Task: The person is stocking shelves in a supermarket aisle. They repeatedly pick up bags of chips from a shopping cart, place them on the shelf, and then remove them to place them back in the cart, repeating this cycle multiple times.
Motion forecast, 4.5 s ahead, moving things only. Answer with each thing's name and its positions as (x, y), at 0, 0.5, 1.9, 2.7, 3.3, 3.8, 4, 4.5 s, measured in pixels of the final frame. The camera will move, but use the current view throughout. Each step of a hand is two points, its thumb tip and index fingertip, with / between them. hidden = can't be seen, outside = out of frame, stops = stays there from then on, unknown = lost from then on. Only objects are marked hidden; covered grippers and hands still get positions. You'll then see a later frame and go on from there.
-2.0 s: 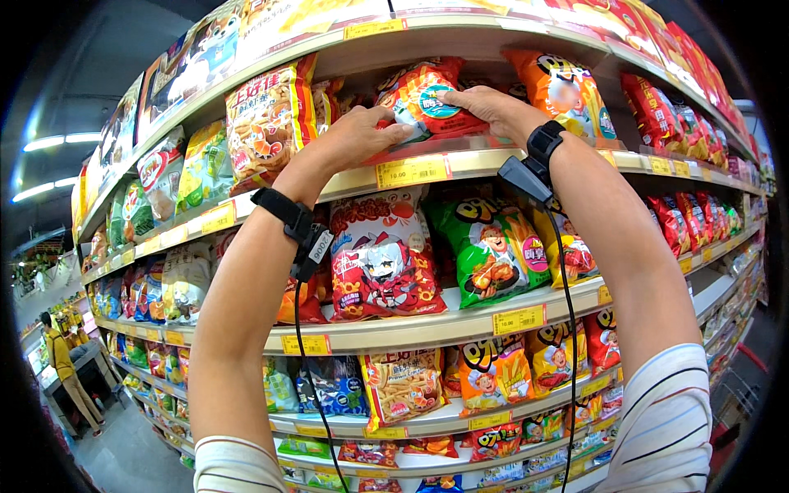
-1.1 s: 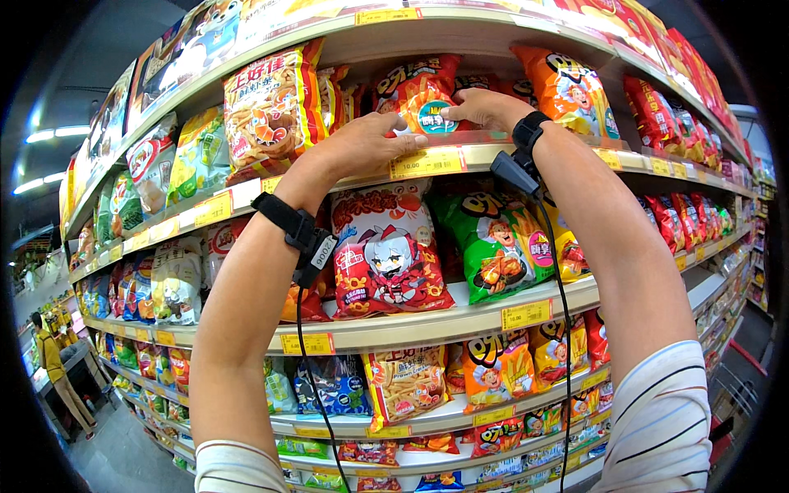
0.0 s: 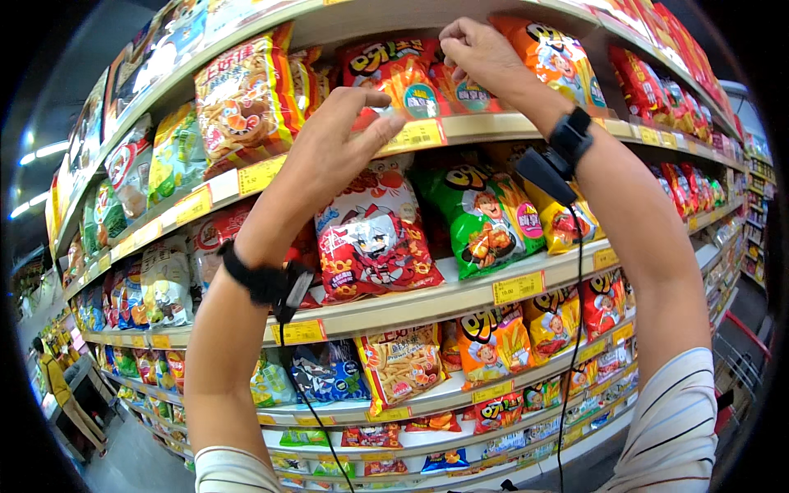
red bag of potato sticks: hidden hidden (671, 468) (655, 476) (694, 444) (689, 422) (675, 422) (660, 417)
left hand: (396, 123)/(382, 101) (507, 395)/(517, 345) (656, 473)/(648, 473) (635, 485)/(624, 488) (646, 466)/(634, 469) (662, 424)/(659, 434) (652, 434)/(644, 435) (646, 438)/(632, 422)
right hand: (443, 46)/(444, 45) (540, 292)/(529, 279) (675, 479)/(671, 485) outside (694, 471)/(695, 472) (698, 462)/(700, 462) (689, 464)/(691, 463) (682, 443)/(673, 435)

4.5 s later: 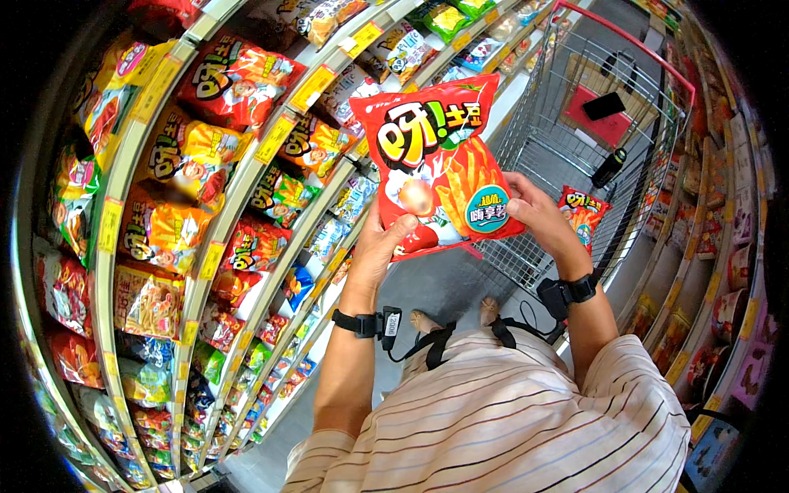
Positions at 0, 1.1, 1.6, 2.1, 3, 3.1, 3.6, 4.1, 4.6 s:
red bag of potato sticks: (436, 168) (381, 201) (282, 201) (101, 265) hidden hidden hidden hidden hidden
left hand: (414, 215)/(399, 185) (367, 256)/(341, 223) (286, 276)/(251, 238) (141, 340)/(114, 302) unknown
right hand: (506, 201)/(492, 180) (440, 205)/(425, 197) (384, 237)/(367, 177) (223, 286)/(156, 171) unknown

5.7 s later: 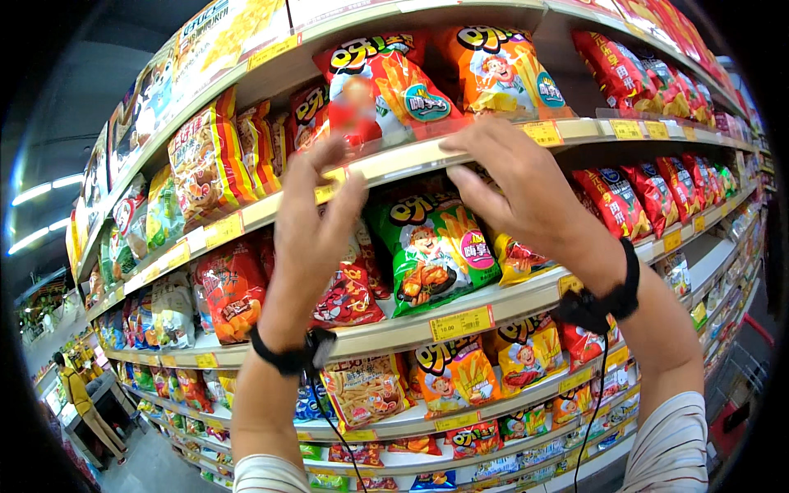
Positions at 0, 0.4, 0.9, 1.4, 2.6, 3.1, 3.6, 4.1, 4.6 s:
red bag of potato sticks: hidden hidden hidden hidden outside (707, 456) (621, 445) (563, 410) (538, 385)
left hand: (357, 178)/(336, 138) (476, 410)/(479, 382) outside outside/(619, 491) outside (643, 464)/(634, 466) (592, 457)/(598, 450) (537, 440)/(529, 403) (510, 431)/(474, 372)
right hand: (455, 176)/(452, 147) (492, 359)/(488, 343) (564, 487)/(561, 487) outside unknown

